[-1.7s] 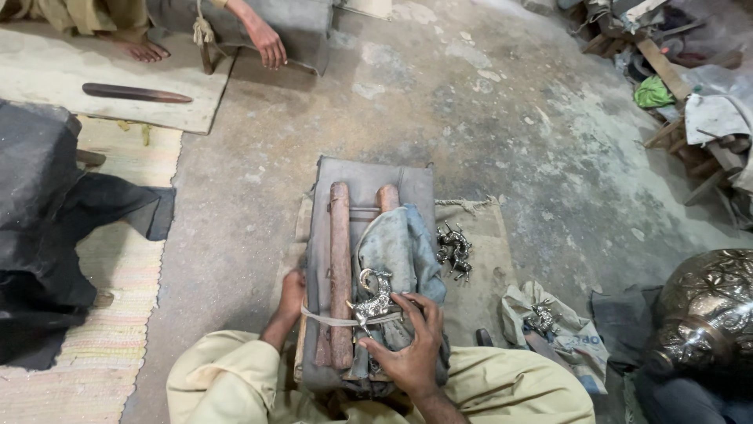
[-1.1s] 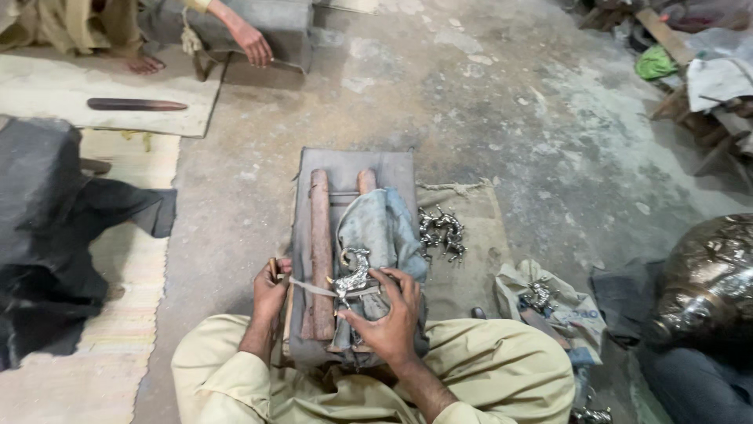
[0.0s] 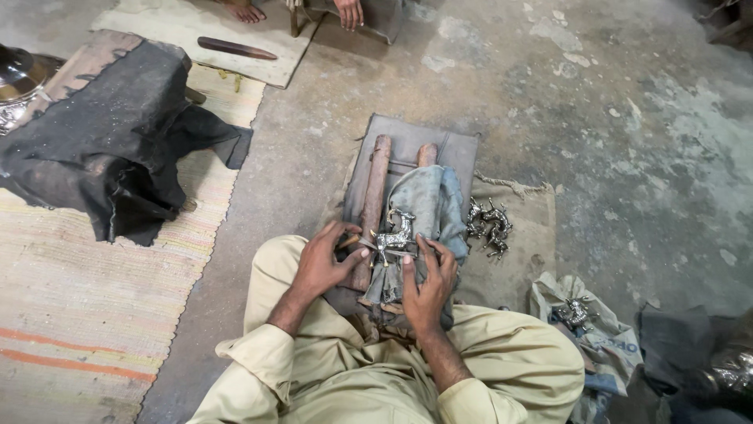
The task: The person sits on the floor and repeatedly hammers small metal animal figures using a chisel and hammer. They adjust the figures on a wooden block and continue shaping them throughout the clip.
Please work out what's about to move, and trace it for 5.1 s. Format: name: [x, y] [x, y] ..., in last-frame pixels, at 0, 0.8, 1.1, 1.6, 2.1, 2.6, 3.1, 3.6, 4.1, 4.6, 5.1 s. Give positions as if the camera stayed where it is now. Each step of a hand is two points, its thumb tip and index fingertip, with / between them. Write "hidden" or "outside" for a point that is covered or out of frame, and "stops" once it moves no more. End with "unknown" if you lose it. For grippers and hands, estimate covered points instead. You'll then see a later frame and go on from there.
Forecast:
small brown chisel: [348, 241] [338, 248] [309, 252] [312, 242] [307, 245] [347, 225] [391, 219] [386, 215] [396, 227] stops
dark flat wooden hammer bar: hidden hidden hidden hidden hidden [627, 377] [546, 284] [477, 229] [483, 223] [482, 206] [482, 206]
left hand: [367, 254]/[356, 230] [335, 264]/[322, 246] [313, 256]/[316, 243] [322, 251]/[319, 237] [320, 256]/[317, 242] [356, 240]/[357, 227] [388, 235]/[396, 218] [390, 233]/[396, 215] [392, 242]/[398, 219] stops
right hand: [407, 258]/[419, 237] [498, 293]/[504, 271] [582, 365]/[584, 360] [527, 349]/[530, 349] [533, 341]/[534, 344] [565, 354]/[553, 353] [530, 298]/[529, 294] [469, 254]/[471, 244] [476, 234]/[474, 207] [481, 226]/[480, 205] [482, 228]/[482, 207]

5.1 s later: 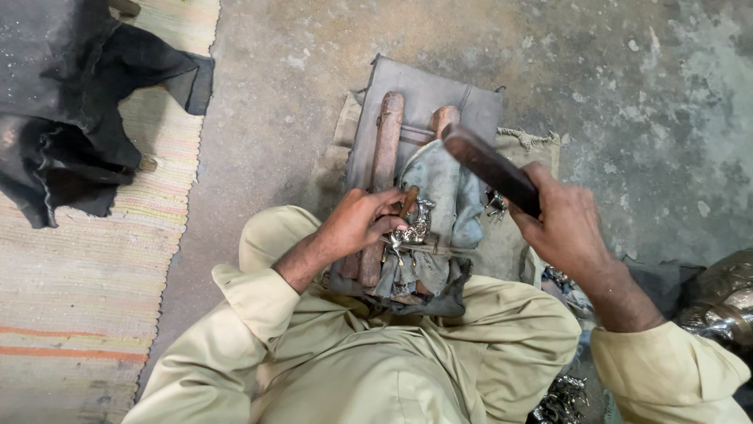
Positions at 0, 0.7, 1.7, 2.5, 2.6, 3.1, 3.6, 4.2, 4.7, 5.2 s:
small brown chisel: [407, 204] [406, 212] [402, 225] [403, 227] [399, 227] [388, 217] [413, 202] [413, 212] [410, 218] [407, 209]
dark flat wooden hammer bar: [515, 185] [518, 200] [524, 218] [518, 213] [521, 220] [519, 225] [508, 213] [515, 202] [522, 217] [501, 219]
left hand: [405, 226]/[410, 197] [391, 225]/[406, 205] [388, 234]/[399, 213] [395, 241]/[400, 221] [396, 242]/[398, 222] [394, 227]/[393, 211] [410, 224]/[415, 198] [405, 228]/[412, 199] [400, 236]/[408, 205] [416, 228]/[409, 206]
right hand: [512, 210]/[516, 185] [514, 213]/[513, 188] [519, 223]/[507, 197] [516, 225]/[511, 198] [516, 224]/[510, 200] [514, 238]/[508, 210] [495, 231]/[511, 209] [514, 222]/[519, 198] [518, 229]/[520, 205] [503, 240]/[511, 219]

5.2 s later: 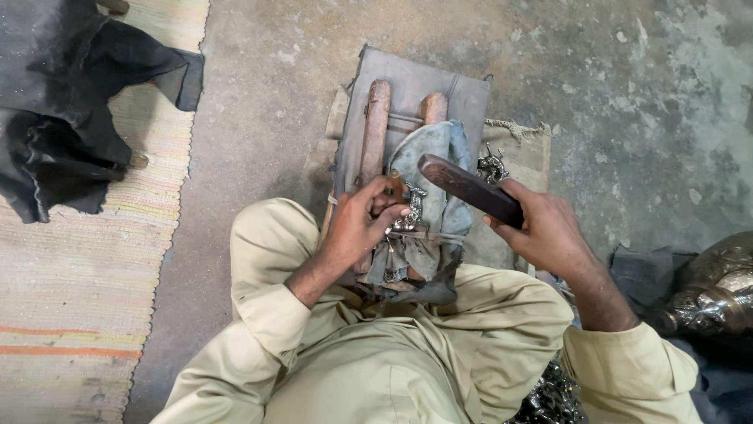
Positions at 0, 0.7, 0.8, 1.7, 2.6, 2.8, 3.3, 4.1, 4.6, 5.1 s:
small brown chisel: [395, 193] [406, 202] [404, 204] [414, 205] [416, 210] [412, 213] [413, 213] [409, 205] [302, 181] [299, 167]
dark flat wooden hammer bar: [488, 200] [515, 168] [529, 187] [530, 195] [530, 213] [532, 216] [531, 220] [516, 204] [524, 243] [446, 349]
thin grey strap: [406, 234] [406, 234] [406, 234] [406, 234] [406, 234] [406, 234] [406, 234] [406, 234] [406, 234] [391, 238]
left hand: [405, 211]/[397, 190] [409, 217]/[408, 194] [409, 217]/[408, 197] [407, 222]/[413, 200] [404, 226]/[413, 204] [397, 228]/[412, 203] [402, 228]/[409, 205] [402, 223]/[406, 201] [313, 195]/[316, 185] [342, 197]/[339, 182]
right hand: [491, 221]/[498, 200] [511, 186]/[506, 159] [515, 191]/[505, 166] [524, 212]/[524, 187] [519, 220]/[519, 196] [519, 219]/[518, 196] [519, 222]/[519, 198] [512, 217]/[514, 195] [498, 252]/[502, 248] [463, 273]/[463, 269]

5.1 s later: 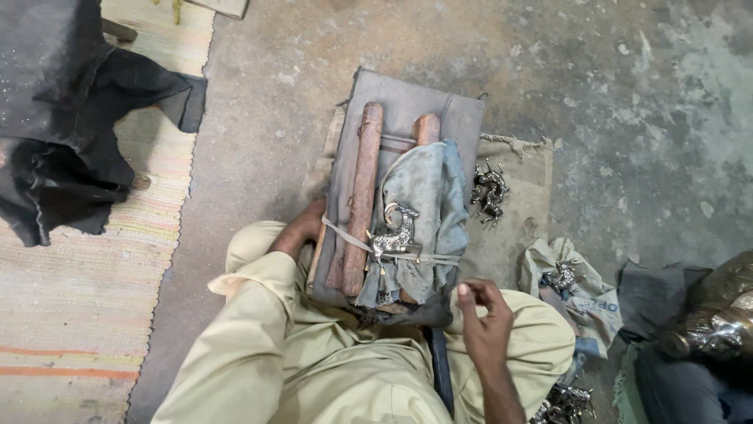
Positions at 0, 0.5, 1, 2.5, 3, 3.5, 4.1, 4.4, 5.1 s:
silver metal goat figurine: [392, 239] [392, 239] [392, 239] [403, 259] [404, 254] [407, 234] [409, 235] stops
small brown chisel: [295, 185] [294, 173] [308, 220] [375, 308] [377, 285] [365, 236] [330, 204] [285, 195] hidden
thin grey strap: [388, 254] [366, 248] [375, 252] [388, 298] [390, 279] [405, 251] [398, 240] [371, 231] [383, 237]
left hand: [340, 213]/[337, 199] [308, 172]/[302, 161] [329, 227]/[334, 212] [372, 314]/[371, 297] [368, 292]/[380, 267] [362, 242]/[368, 224] [335, 212]/[338, 200] [292, 200]/[295, 186] [363, 199]/[348, 190]
right hand: [461, 291]/[461, 287] [415, 261]/[422, 255] [431, 257]/[434, 260] [437, 272]/[422, 264] [432, 264]/[420, 250] [428, 244]/[429, 215] [407, 264]/[442, 221] [407, 265]/[441, 225] [412, 267]/[448, 225]

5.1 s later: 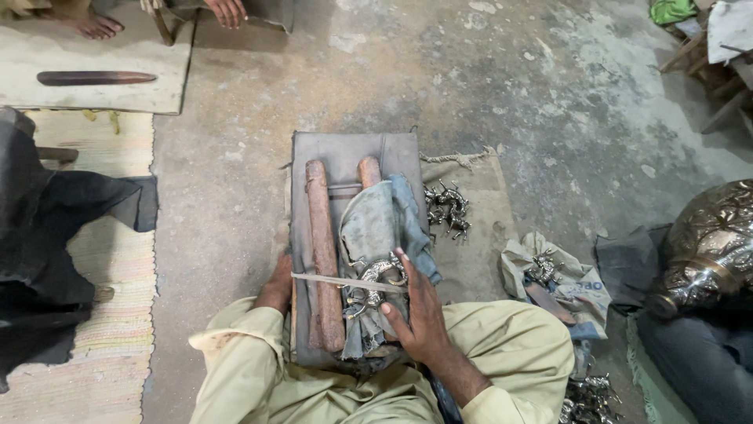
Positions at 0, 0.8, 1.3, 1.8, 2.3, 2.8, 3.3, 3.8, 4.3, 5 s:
small brown chisel: hidden hidden hidden hidden [302, 262] [376, 267] [386, 277] [383, 288] [379, 282] [367, 279]
dark flat wooden hammer bar: [446, 403] hidden hidden hidden [436, 386] [466, 331] [477, 271] [487, 276] [492, 264] [479, 258]
left hand: [328, 250]/[314, 245] [356, 212]/[347, 204] [318, 205]/[310, 198] [269, 244]/[264, 233] [321, 278]/[315, 256] [379, 287]/[375, 260] [376, 295]/[380, 273] [370, 302]/[381, 282] [363, 296]/[378, 280] [366, 290]/[367, 271]
right hand: [386, 304]/[408, 255] [383, 301]/[401, 261] [388, 279]/[396, 249] [377, 305]/[402, 254] [435, 348]/[436, 332] [468, 331]/[458, 321] [481, 278]/[480, 255] [494, 280]/[476, 258] [496, 275]/[477, 250] [482, 264]/[464, 242]

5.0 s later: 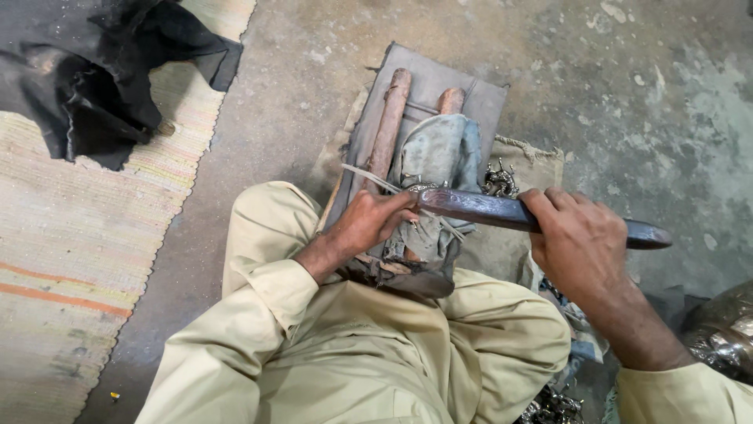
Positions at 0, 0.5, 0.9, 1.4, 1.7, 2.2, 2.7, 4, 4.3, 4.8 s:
silver metal goat figurine: [424, 192] [424, 192] [424, 192] [424, 192] [424, 192] [424, 192] [428, 203] [417, 202] [419, 206] [423, 207]
small brown chisel: [414, 204] [411, 203] [416, 204] [418, 207] [416, 213] [337, 188] [358, 215] [349, 198] [355, 199] [364, 201]
dark flat wooden hammer bar: [541, 218] [541, 208] [536, 199] [539, 199] [534, 203] [468, 180] [482, 184] [463, 177] [471, 200] [472, 204]
left hand: [408, 215]/[419, 195] [409, 216]/[417, 198] [400, 216]/[416, 199] [396, 219]/[415, 200] [396, 221]/[415, 205] [350, 197]/[352, 192] [368, 221]/[364, 201] [371, 245]/[374, 174] [363, 257]/[369, 174] [371, 259]/[376, 175]
right hand: [538, 229]/[531, 199] [539, 216]/[529, 188] [536, 212]/[530, 180] [540, 214]/[537, 186] [536, 212]/[531, 189] [453, 202]/[479, 191] [454, 198]/[454, 196] [436, 182]/[441, 187] [443, 197]/[447, 204] [452, 197]/[452, 206]

